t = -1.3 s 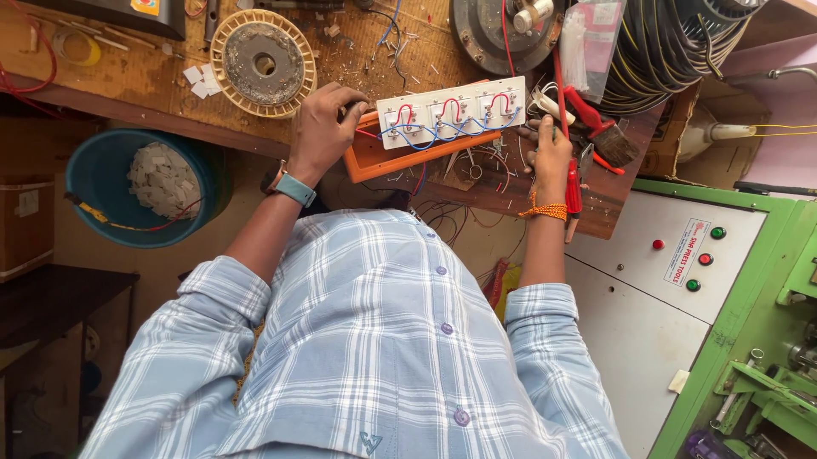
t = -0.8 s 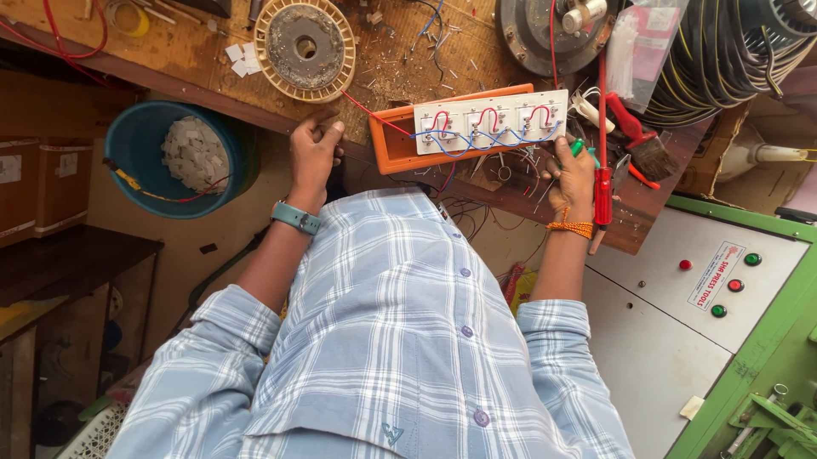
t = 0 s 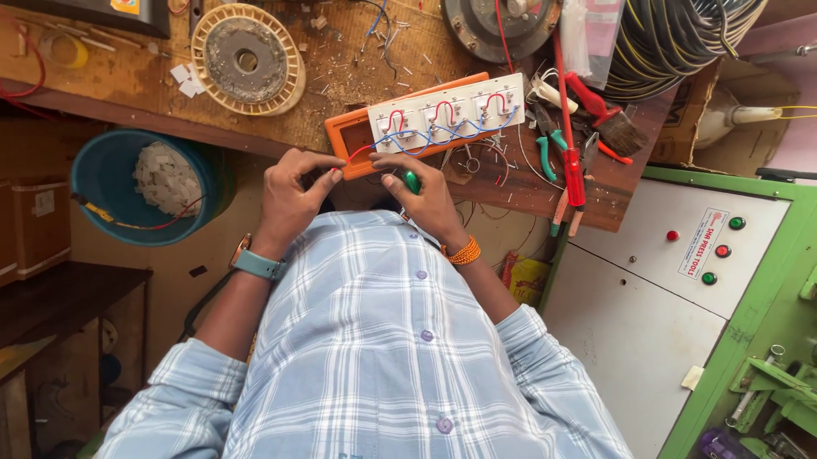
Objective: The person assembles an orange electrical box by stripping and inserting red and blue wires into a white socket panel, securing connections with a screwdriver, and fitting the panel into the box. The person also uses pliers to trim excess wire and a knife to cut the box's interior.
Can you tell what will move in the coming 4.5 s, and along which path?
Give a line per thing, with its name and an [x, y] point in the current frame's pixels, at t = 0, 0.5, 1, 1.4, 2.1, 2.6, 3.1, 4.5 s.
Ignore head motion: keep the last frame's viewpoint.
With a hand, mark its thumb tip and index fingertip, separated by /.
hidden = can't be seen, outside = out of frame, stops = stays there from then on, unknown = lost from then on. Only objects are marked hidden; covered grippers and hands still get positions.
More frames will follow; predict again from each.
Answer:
green-handled screwdriver: [411, 181] [390, 172] [370, 186] [368, 192] [364, 201] [359, 198] [359, 192] [360, 189]
red wire lead: [356, 153] [348, 167] [332, 187] [334, 192] [337, 201] [332, 194] [329, 187] [327, 185]
left hand: [339, 173]/[340, 161] [351, 176]/[346, 149] [328, 170]/[325, 199] [325, 175]/[321, 203] [327, 196]/[332, 211] [326, 189]/[321, 204] [314, 172]/[325, 203] [327, 183]/[316, 188]
right hand: [383, 179]/[375, 163] [360, 172]/[360, 161] [346, 191]/[348, 181] [345, 200]/[348, 185] [353, 208]/[347, 191] [349, 208]/[344, 188] [344, 198]/[342, 181] [338, 195]/[338, 182]

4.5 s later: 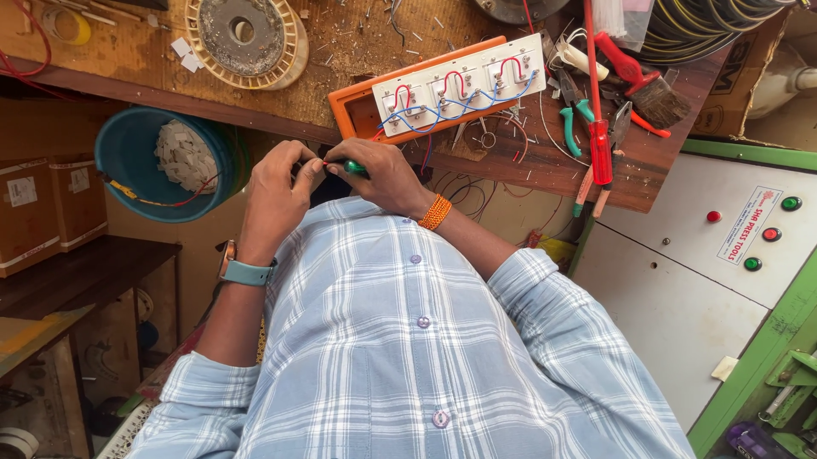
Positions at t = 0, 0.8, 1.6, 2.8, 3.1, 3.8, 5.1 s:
green-handled screwdriver: [354, 167] [349, 171] [351, 171] [454, 154] [459, 162] [444, 171] [452, 108]
red wire lead: [325, 162] [325, 166] [326, 164] [409, 141] [401, 148] [389, 147] [361, 158]
left hand: [319, 161]/[308, 166] [318, 166]/[308, 170] [317, 157]/[310, 165] [396, 145]/[392, 128] [389, 119]/[384, 103] [382, 85]/[381, 75] [374, 119]/[368, 92]
right hand: [330, 173]/[330, 160] [329, 176]/[329, 162] [329, 176]/[329, 162] [432, 137]/[425, 137] [438, 148]/[429, 147] [421, 162]/[415, 160] [439, 111]/[472, 58]

